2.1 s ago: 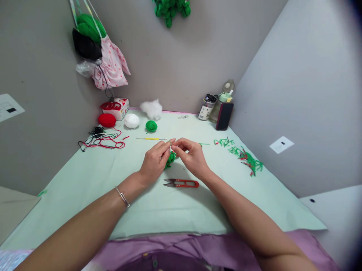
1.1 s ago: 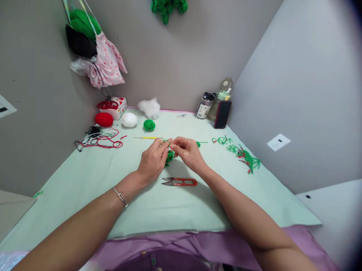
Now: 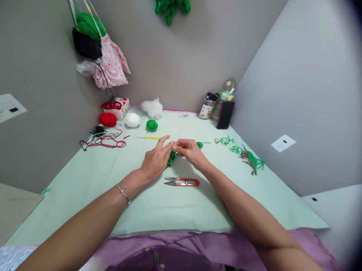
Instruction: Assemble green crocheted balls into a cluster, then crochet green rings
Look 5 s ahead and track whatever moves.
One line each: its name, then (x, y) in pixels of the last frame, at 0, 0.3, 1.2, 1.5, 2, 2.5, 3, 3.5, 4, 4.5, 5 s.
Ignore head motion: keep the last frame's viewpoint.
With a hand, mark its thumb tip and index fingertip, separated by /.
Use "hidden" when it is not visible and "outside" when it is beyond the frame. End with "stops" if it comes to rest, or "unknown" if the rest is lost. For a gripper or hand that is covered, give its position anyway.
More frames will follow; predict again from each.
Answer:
small red and green crocheted piece with yarn tail: hidden hidden hidden (166, 153) (167, 151) (172, 142) (171, 144) (171, 146) (173, 151) (170, 149) (186, 148)
left hand: (168, 151)/(174, 146) (169, 151)/(175, 147) (170, 146)/(170, 145) (171, 144)/(169, 145) (169, 148)/(166, 149) (159, 138)/(159, 141) (160, 138)/(159, 139) (175, 149)/(174, 147) (174, 144)/(177, 151) (173, 143)/(172, 146) (174, 156)/(171, 154)
right hand: (172, 148)/(175, 151) (172, 148)/(176, 151) (173, 145)/(174, 149) (172, 148)/(172, 151) (175, 145)/(175, 151) (175, 142)/(175, 146) (174, 143)/(174, 147) (177, 140)/(178, 142) (181, 137)/(182, 139) (174, 143)/(176, 145) (189, 130)/(190, 134)

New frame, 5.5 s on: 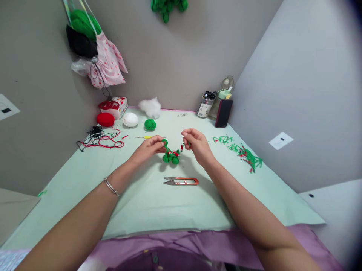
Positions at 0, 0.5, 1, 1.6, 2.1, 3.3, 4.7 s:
green crocheted ball cluster with red and white trim: (170, 154) (166, 151) (163, 152) (164, 151) stops
small red and green crocheted piece with yarn tail: (182, 148) hidden hidden (178, 158) (178, 160) (173, 161) (174, 160)
left hand: (167, 144)/(164, 145) (162, 139)/(162, 142) (163, 141)/(164, 142) (168, 144)/(170, 148) (169, 148)/(168, 149) stops
right hand: (183, 133)/(184, 135) (171, 146)/(172, 147) (172, 148)/(171, 149) (176, 139)/(179, 144) (178, 138)/(176, 141) (172, 144)/(175, 145) (173, 145)/(174, 147)

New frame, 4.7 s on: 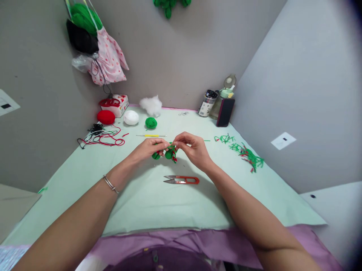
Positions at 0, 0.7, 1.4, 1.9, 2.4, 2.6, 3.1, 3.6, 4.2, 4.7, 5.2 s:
small red and green crocheted piece with yarn tail: (175, 159) (169, 158) (169, 167) hidden hidden hidden hidden hidden hidden hidden hidden
thin metal sewing needle: hidden hidden hidden hidden (179, 134) (179, 131) (180, 125) (179, 130) (174, 137) stops
left hand: (171, 145)/(169, 150) (171, 142)/(166, 146) (174, 151)/(173, 152) (174, 152)/(168, 154) (174, 148)/(171, 153) (173, 149)/(173, 143) (170, 153)/(173, 143) (170, 139)/(170, 139) (167, 135)/(169, 138) stops
right hand: (174, 143)/(175, 146) (174, 141)/(174, 144) (174, 145)/(162, 144) (174, 144)/(174, 147) (180, 135)/(181, 136) (183, 134)/(184, 133) (184, 134)/(182, 129) (183, 134)/(182, 133) (179, 139)/(178, 141) (182, 139)/(179, 141) (182, 139)/(179, 140)

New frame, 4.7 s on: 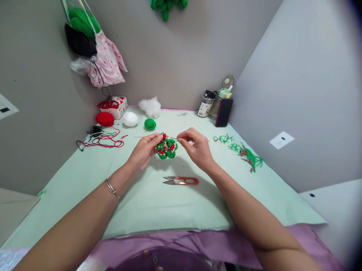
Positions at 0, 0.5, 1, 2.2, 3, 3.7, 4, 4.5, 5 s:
green crocheted ball cluster with red and white trim: (167, 148) (167, 148) (168, 153) (166, 151) (167, 153) (166, 155) (166, 156) (167, 160) (166, 159)
left hand: (165, 134)/(167, 139) (164, 135)/(167, 139) (169, 140)/(169, 141) (166, 137)/(166, 141) (168, 140)/(168, 141) (169, 141)/(168, 143) (170, 142)/(170, 144) (174, 147)/(172, 150) (174, 147)/(172, 149)
right hand: (181, 139)/(178, 141) (180, 139)/(177, 141) (175, 142)/(175, 143) (177, 142)/(177, 143) (177, 140)/(176, 141) (175, 143)/(172, 146) (175, 142)/(171, 142) (172, 144)/(172, 146) (172, 143)/(174, 146)

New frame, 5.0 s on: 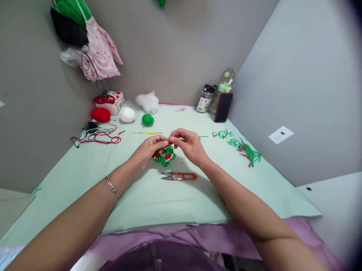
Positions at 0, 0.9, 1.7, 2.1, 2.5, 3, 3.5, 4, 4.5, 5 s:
green crocheted ball cluster with red and white trim: (164, 155) (164, 157) (166, 158) (167, 158) (170, 159) (169, 159) (168, 157) (160, 148) stops
left hand: (172, 142)/(170, 145) (172, 145)/(168, 146) (172, 146)/(168, 147) (172, 148)/(167, 150) (173, 151)/(169, 153) (170, 146)/(169, 149) (172, 149)/(168, 149) (165, 136)/(162, 138) stops
right hand: (170, 139)/(172, 142) (168, 138)/(171, 141) (165, 142)/(170, 143) (167, 142)/(170, 143) (170, 136)/(173, 138) (170, 136)/(173, 139) (174, 132)/(177, 135) (172, 134)/(174, 137) (172, 139)/(171, 143) (172, 140)/(171, 144)

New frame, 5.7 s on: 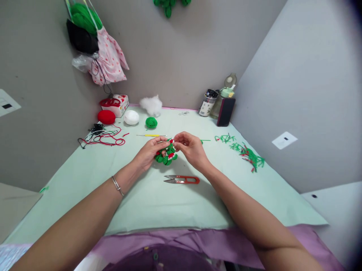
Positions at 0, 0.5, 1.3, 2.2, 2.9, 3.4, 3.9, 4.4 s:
green crocheted ball cluster with red and white trim: (166, 154) (166, 159) (168, 161) (168, 158) (169, 163) (169, 156) (166, 151) (167, 147)
left hand: (172, 143)/(169, 143) (174, 148)/(171, 148) (173, 150)/(168, 151) (174, 146)/(169, 148) (177, 150)/(172, 155) (174, 145)/(177, 145) (168, 136)/(170, 140) (163, 135)/(160, 141)
right hand: (173, 143)/(175, 142) (172, 147)/(169, 149) (171, 144)/(174, 147) (177, 139)/(179, 141) (176, 139)/(178, 140) (175, 139)/(174, 142) (174, 139)/(175, 142) (186, 149)/(182, 153)

